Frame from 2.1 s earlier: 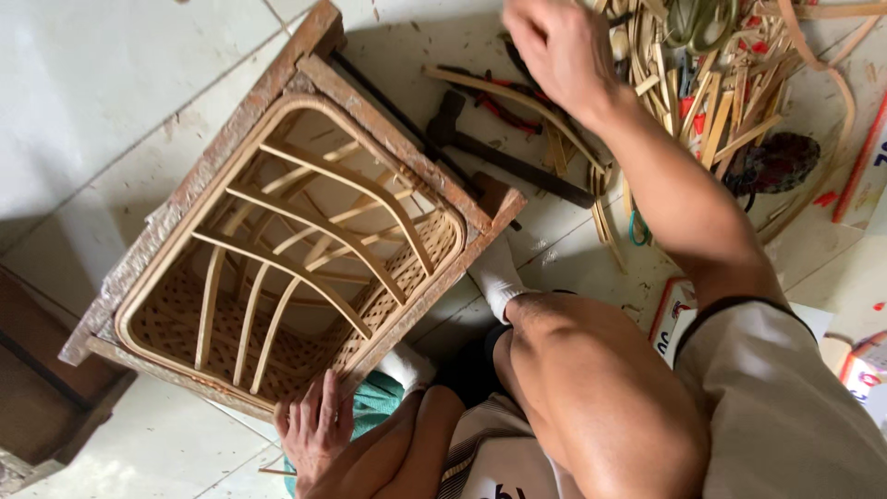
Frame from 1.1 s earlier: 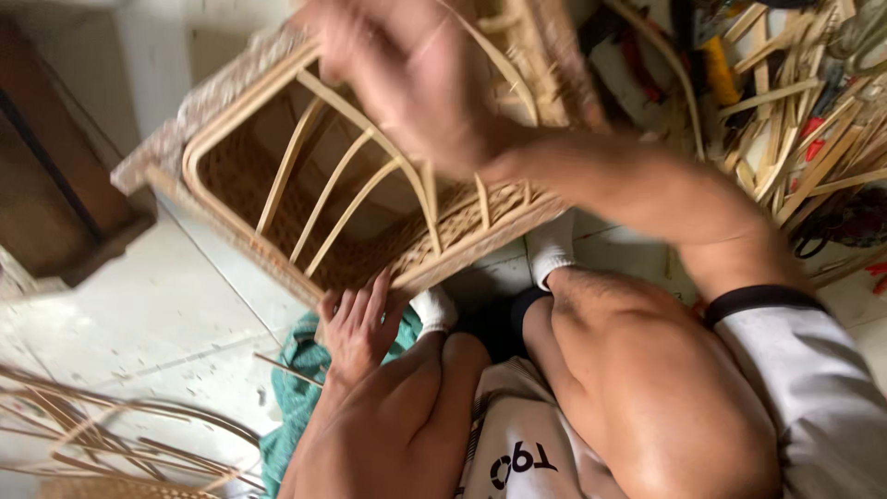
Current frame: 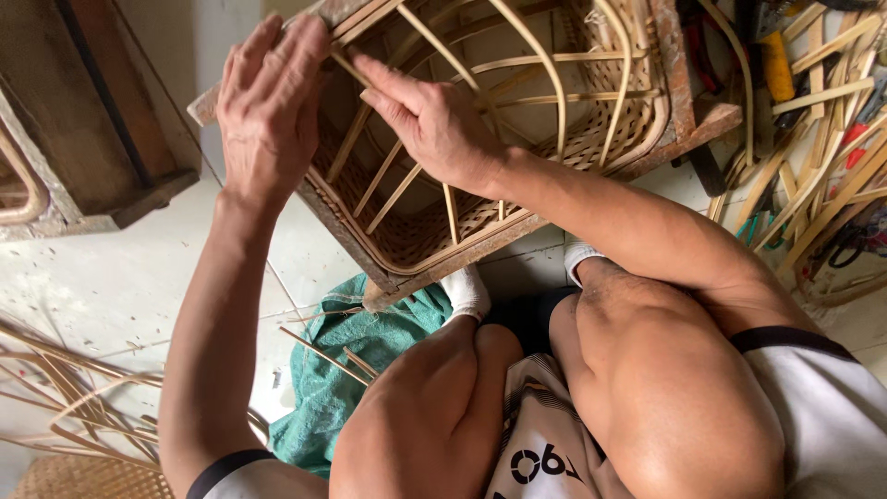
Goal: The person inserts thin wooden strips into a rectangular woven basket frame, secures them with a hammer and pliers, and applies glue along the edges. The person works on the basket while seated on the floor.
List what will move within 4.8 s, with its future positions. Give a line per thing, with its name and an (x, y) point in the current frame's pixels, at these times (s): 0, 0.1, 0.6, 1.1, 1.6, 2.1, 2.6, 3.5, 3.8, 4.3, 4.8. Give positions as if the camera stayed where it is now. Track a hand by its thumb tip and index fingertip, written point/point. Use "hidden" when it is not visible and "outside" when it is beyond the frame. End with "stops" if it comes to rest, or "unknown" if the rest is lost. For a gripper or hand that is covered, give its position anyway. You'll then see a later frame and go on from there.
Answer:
woven basket in wooden frame: (464, 118) (470, 121) (466, 121) (429, 93) (427, 114) (436, 117) (455, 101) (442, 107) (450, 99) (449, 103) (445, 111)
hammer with dark handle: (704, 166) (704, 166) (704, 166) (704, 166) (713, 114) (722, 170) (545, 240) (404, 6) (404, 12) outside outside
left hand: (308, 71)/(312, 27) (301, 70)/(331, 37) (290, 80)/(321, 49) (404, 279)/(390, 246) (416, 286)/(434, 258) (418, 270)/(446, 247) (415, 269)/(414, 242) (195, 40)/(195, 29) outside/(274, 29) outside/(307, 19) outside/(276, 3)
right hand: (370, 101)/(355, 58) (371, 105)/(353, 66) (360, 108)/(343, 63) outside/(780, 11) (641, 88)/(657, 70) (689, 187)/(679, 167) (556, 250)/(519, 217) (432, 34)/outside (419, 35)/outside outside outside

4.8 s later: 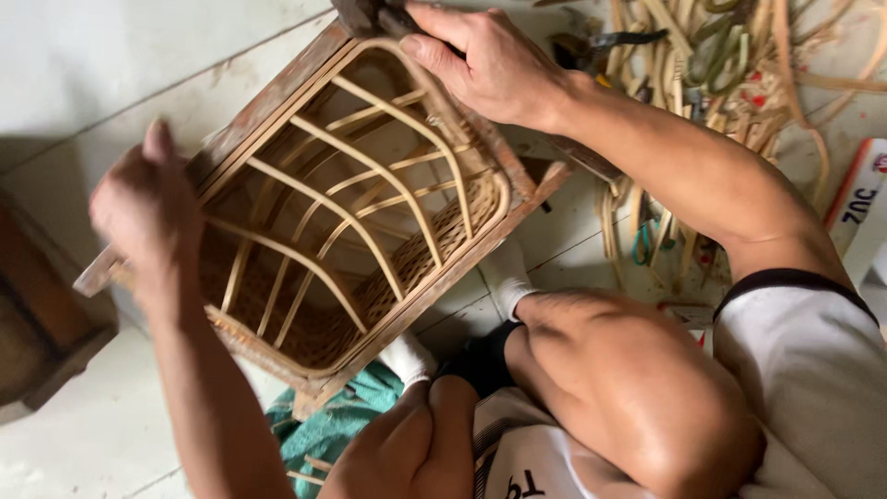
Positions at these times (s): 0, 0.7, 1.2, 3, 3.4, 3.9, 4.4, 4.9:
woven basket in wooden frame: (340, 208) (331, 204) (336, 193) (238, 143) (282, 133) (282, 120) (290, 143) (344, 157)
hammer with dark handle: (430, 39) (450, 57) (283, 117) (554, 99) (547, 119) (508, 98) (567, 182) (507, 241)
left hand: (150, 135)/(164, 162) (172, 291)/(184, 292) (159, 253)/(178, 264) (188, 258)/(139, 247) (276, 242)/(215, 216) (268, 238)/(220, 209) (293, 259)/(242, 227) (357, 283)/(303, 250)
right hand: (423, 44)/(404, 4) (425, 68)/(410, 57) (286, 124)/(260, 94) (451, 5)/outside (528, 119)/(527, 108) (502, 114)/(516, 104) (556, 201)/(554, 186) (508, 255)/(496, 224)

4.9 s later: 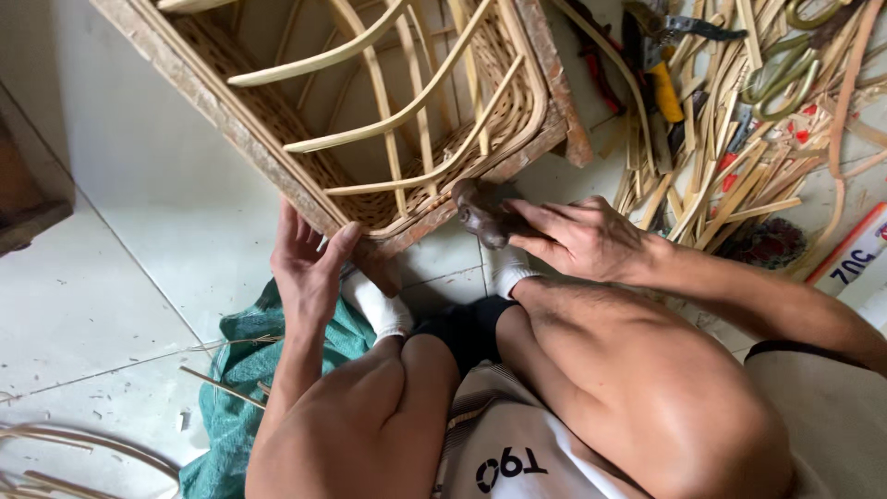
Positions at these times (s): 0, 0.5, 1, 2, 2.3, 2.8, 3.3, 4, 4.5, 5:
woven basket in wooden frame: (367, 86) (361, 103) (374, 97) (359, 32) (324, 28) (363, 39) (341, 33) (341, 33) (305, 17) (288, 21)
hammer with dark handle: (524, 225) (503, 224) (453, 260) (322, 185) (496, 170) (571, 210) (567, 199) (571, 181) stops
left hand: (353, 231)/(301, 180) (354, 226)/(294, 174) (277, 211)/(297, 175) (293, 204)/(308, 178) (398, 252)/(370, 222) (394, 246)/(388, 204) (232, 186)/(193, 157) (286, 213)/(256, 189) (364, 235)/(340, 207) (348, 270)/(323, 248)
right hand: (521, 239)/(516, 204) (511, 238)/(498, 201) (466, 268)/(446, 228) (344, 203)/(323, 158) (493, 181)/(489, 147) (561, 215)/(577, 200) (557, 209)/(569, 187) (565, 161)/(572, 127) (518, 137)/(513, 112) (591, 22)/outside

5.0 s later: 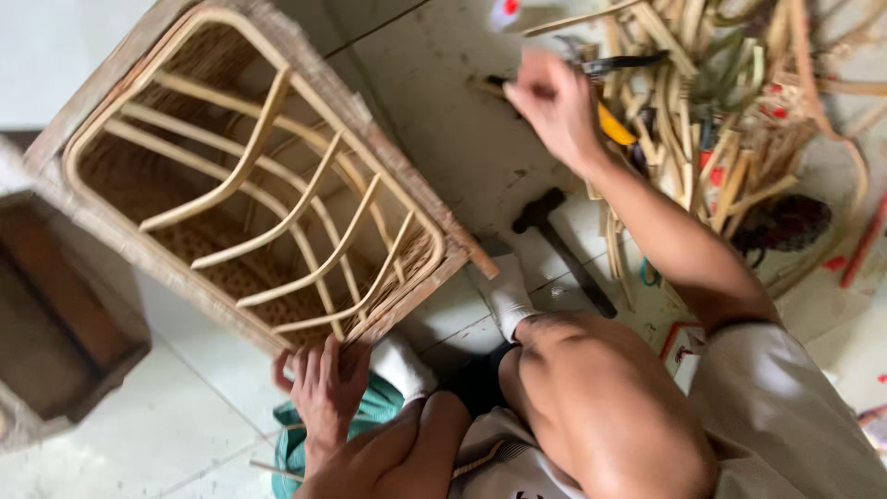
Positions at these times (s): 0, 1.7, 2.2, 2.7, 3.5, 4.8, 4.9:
woven basket in wooden frame: (256, 187) (268, 187) (258, 186) (260, 188) (280, 190) (277, 179) (273, 181)
glue bottle with red nozzle: (504, 12) (206, 39) (175, 43) (198, 26) outside outside outside
left hand: (363, 347)/(337, 334) (156, 171)/(100, 160) (156, 170)/(101, 155) (155, 172)/(99, 158) (171, 193)/(115, 187) (164, 195)/(108, 183) (159, 191)/(91, 176)
right hand: (511, 89)/(523, 64) (223, 52)/(200, 20) (195, 53)/(156, 21) unknown

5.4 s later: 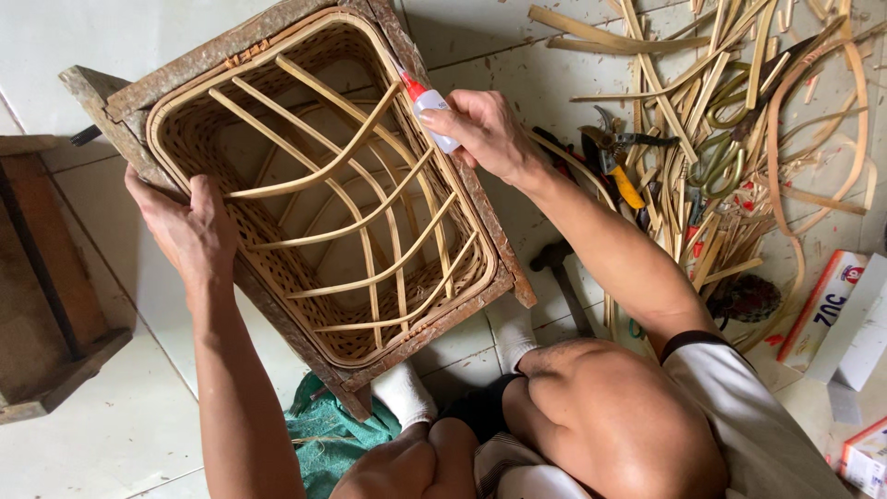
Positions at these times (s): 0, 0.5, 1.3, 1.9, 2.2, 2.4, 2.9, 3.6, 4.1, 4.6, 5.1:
woven basket in wooden frame: (322, 191) (319, 191) (315, 189) (320, 191) (327, 186) (325, 189) (326, 191) (341, 228) (348, 233) (375, 234) (383, 230)
glue bottle with red nozzle: (435, 118) (456, 160) (487, 214) (513, 262) (526, 288) (533, 297) (528, 301) (530, 290) (509, 298) (486, 305) (463, 316)
left hand: (196, 184)/(138, 160) (197, 187)/(143, 156) (190, 181)/(128, 143) (197, 186)/(151, 149) (202, 172)/(186, 153) (191, 168)/(191, 167) (185, 169)/(202, 167) (332, 358)/(284, 321) (354, 365)/(310, 334) (362, 362)/(318, 327) (368, 355)/(311, 318)
right hand: (436, 119)/(445, 136) (453, 162)/(461, 171) (483, 216)/(496, 227) (511, 264)/(522, 278) (524, 290)/(529, 301) (530, 299)/(534, 305) (527, 304)/(533, 313) (543, 300)/(533, 272) (522, 306)/(512, 279) (500, 312)/(489, 287) (472, 326)/(465, 298)

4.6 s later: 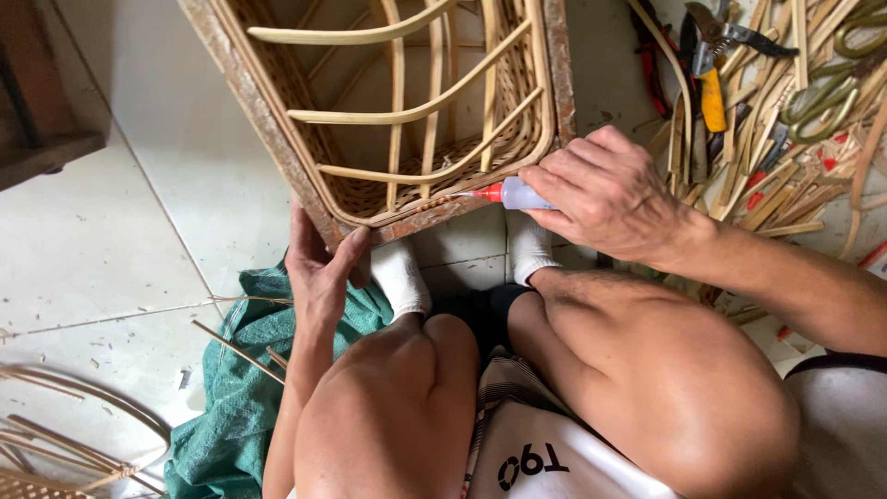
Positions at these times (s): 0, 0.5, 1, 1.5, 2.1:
woven basket in wooden frame: (402, 83) (413, 79) (422, 76) (429, 71) (432, 54)
glue bottle with red nozzle: (521, 194) (490, 202) (492, 203) (454, 211) (325, 122)
left hand: (361, 234)/(317, 186) (369, 228)/(309, 174) (373, 226)/(312, 174) (369, 224)/(315, 171) (356, 212)/(321, 169)
right hand: (534, 207)/(531, 171) (497, 216)/(498, 179) (490, 220)/(495, 182) (458, 223)/(456, 187) (334, 109)/(300, 94)

